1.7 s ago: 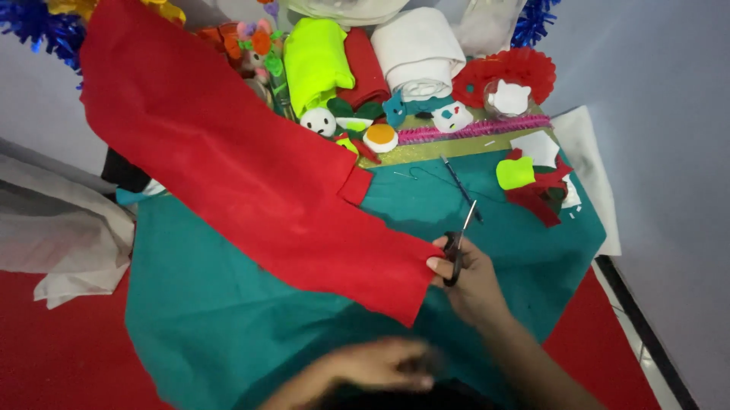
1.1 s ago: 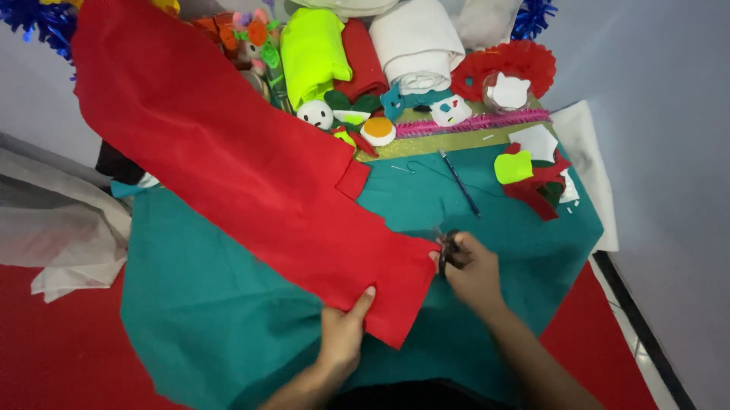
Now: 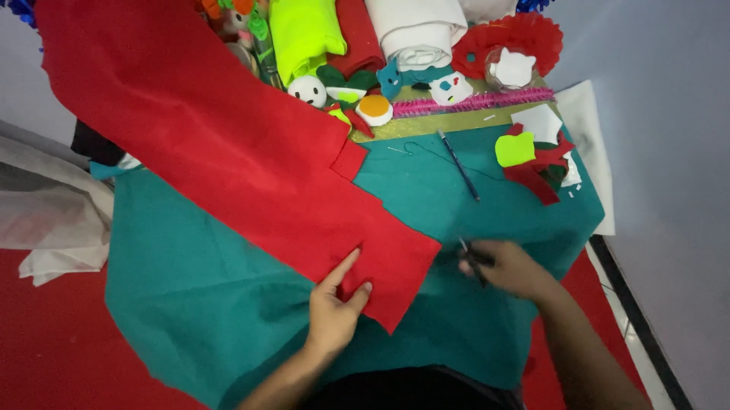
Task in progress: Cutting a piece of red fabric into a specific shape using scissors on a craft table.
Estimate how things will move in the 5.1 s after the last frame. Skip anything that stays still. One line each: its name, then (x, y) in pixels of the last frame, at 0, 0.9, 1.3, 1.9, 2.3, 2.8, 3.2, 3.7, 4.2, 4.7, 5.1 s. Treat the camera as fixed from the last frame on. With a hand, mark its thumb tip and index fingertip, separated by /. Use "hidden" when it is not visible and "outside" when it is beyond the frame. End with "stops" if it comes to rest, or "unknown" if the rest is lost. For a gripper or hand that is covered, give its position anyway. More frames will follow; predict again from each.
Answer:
black-handled scissors: (472, 260) (461, 259) (457, 263) (462, 261) (466, 260) (467, 257) (468, 259) (475, 258) stops
left hand: (370, 282)/(358, 250) (349, 278)/(308, 255) (353, 277)/(374, 263) (383, 292)/(368, 275) (390, 295)/(372, 275) (391, 296)/(373, 272) (392, 297)/(373, 276) (393, 301)/(379, 278) (394, 303)/(377, 276) (394, 304)/(379, 279) (383, 302)/(370, 269)
right hand: (465, 263)/(462, 266) (467, 269)/(460, 286) (462, 274)/(455, 289) (473, 273)/(466, 287) (475, 272)/(479, 284) (477, 266)/(477, 282) (475, 272)/(484, 284) (482, 271)/(491, 283) (482, 264)/(484, 283) (479, 267)/(487, 282) (481, 271)/(493, 284)

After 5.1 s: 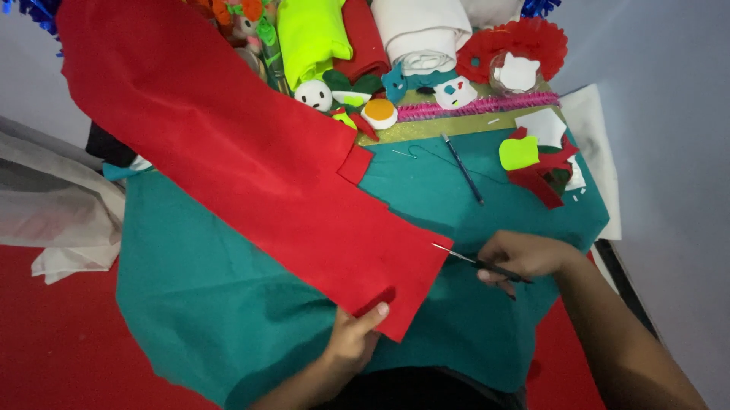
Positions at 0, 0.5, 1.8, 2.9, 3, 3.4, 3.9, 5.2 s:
black-handled scissors: (479, 263) (478, 262) (477, 265) (475, 263) (475, 259) (459, 263) (450, 247) (446, 289)
left hand: (387, 304)/(374, 271) (394, 305)/(380, 277) (392, 305)/(382, 280) (383, 356)/(397, 310) (373, 375)/(389, 327) (355, 368)/(374, 328) (366, 322)/(390, 288) (346, 258)/(329, 215)
right hand: (484, 275)/(497, 288) (485, 272)/(492, 288) (485, 277)/(490, 292) (472, 274)/(483, 289) (465, 268)/(477, 287) (449, 275)/(450, 288) (440, 262)/(436, 271) (450, 315)/(416, 313)

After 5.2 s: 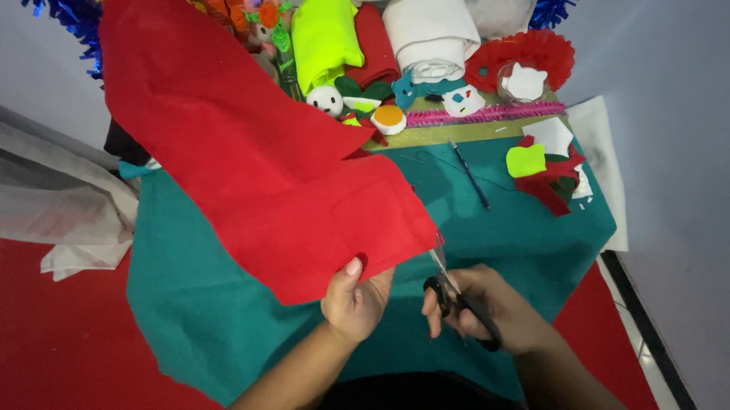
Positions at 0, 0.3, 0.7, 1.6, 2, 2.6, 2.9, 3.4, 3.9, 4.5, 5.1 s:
large red felt sheet: (257, 159) (259, 160) (259, 162) (269, 170) (271, 169) (274, 171) (274, 173) (279, 185) (275, 191) stops
black-handled scissors: (455, 290) (448, 290) (445, 289) (460, 300) (461, 300) (466, 302) (464, 300) (473, 299) (469, 297) (475, 297) (469, 294)
left hand: (356, 258)/(341, 216) (362, 265)/(354, 227) (361, 276)/(346, 237) (371, 290)/(363, 255) (376, 290)/(376, 269) (378, 294)/(384, 294) (377, 293)/(376, 259) (388, 296)/(391, 269) (388, 297)/(385, 263) (393, 299)/(394, 278) (391, 300)/(399, 268)
right hand: (459, 315)/(425, 313) (449, 314)/(423, 313) (442, 318)/(427, 317) (462, 327)/(443, 325) (462, 331)/(445, 326) (465, 333)/(457, 333) (462, 331)/(459, 334) (482, 330)/(460, 330) (475, 329)/(458, 332) (480, 329)/(462, 328) (472, 323)/(458, 327)

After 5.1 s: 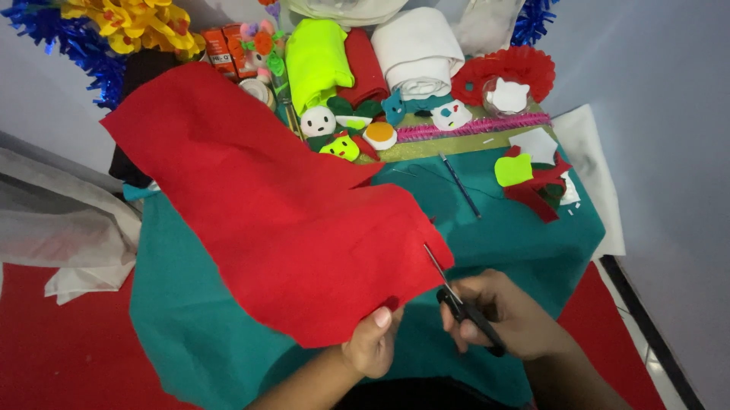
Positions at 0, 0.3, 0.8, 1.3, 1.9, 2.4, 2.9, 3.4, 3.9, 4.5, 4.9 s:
black-handled scissors: (456, 298) (461, 298) (462, 299) (459, 298) (454, 297) (453, 291) (451, 285) (452, 287) (441, 289) stops
left hand: (383, 308)/(389, 276) (370, 298)/(367, 263) (376, 303)/(379, 272) (378, 304)/(370, 273) (379, 304)/(368, 270) (380, 308)/(388, 299) (401, 315)/(437, 312) (387, 314)/(389, 293) (374, 316)/(389, 301) (372, 317)/(377, 290) (376, 317)/(382, 295)
right hand: (459, 327)/(448, 332) (469, 327)/(451, 332) (474, 327)/(450, 333) (463, 326)/(448, 332) (458, 324)/(447, 334) (455, 316)/(441, 326) (460, 313)/(443, 321) (458, 313)/(446, 322) (447, 316)/(439, 324) (446, 309)/(436, 321) (446, 312)/(442, 323)

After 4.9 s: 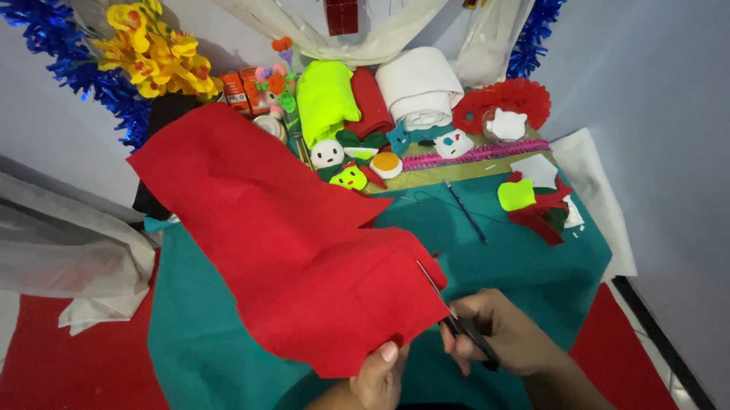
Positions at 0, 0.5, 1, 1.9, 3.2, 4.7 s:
black-handled scissors: (452, 315) (458, 316) (454, 315) (451, 313) (448, 312) (422, 267)
left hand: (387, 345)/(392, 323) (396, 348)/(392, 322) (397, 350)/(419, 332) (400, 352)/(417, 333) (392, 349)/(394, 340) (382, 349)/(385, 343)
right hand: (456, 339)/(452, 351) (462, 342)/(454, 352) (458, 338)/(448, 348) (456, 338)/(446, 347) (452, 338)/(449, 349) (401, 277)/(402, 288)

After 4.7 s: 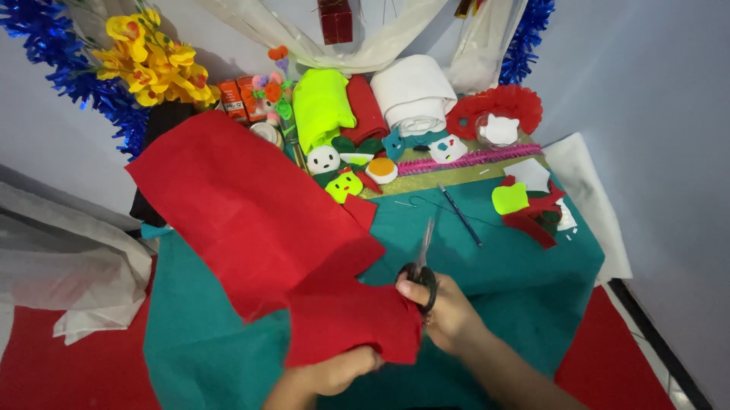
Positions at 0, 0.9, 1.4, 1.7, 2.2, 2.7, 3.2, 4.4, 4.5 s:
large red felt sheet: (271, 237) (266, 217) (267, 219) (259, 218) (253, 218) (252, 210) (243, 212) (261, 224) (260, 226)
black-handled scissors: (420, 271) (442, 257) (441, 260) (423, 270) (425, 270) (459, 289) (450, 317) (405, 293) (390, 315)
left hand: (381, 354)/(384, 348) (385, 297)/(389, 288) (381, 277)/(389, 238) (379, 261)/(375, 235) (344, 260)/(362, 250) (358, 263)/(322, 221) (318, 245)/(290, 223) (352, 293)/(343, 292) (363, 289)/(371, 282)
right hand: (399, 281)/(400, 292) (407, 266)/(414, 267) (404, 267)/(414, 267) (389, 285)/(398, 281) (395, 277)/(402, 274) (435, 316)/(420, 291) (452, 348)/(415, 318) (387, 320)/(383, 279) (371, 336)/(367, 293)

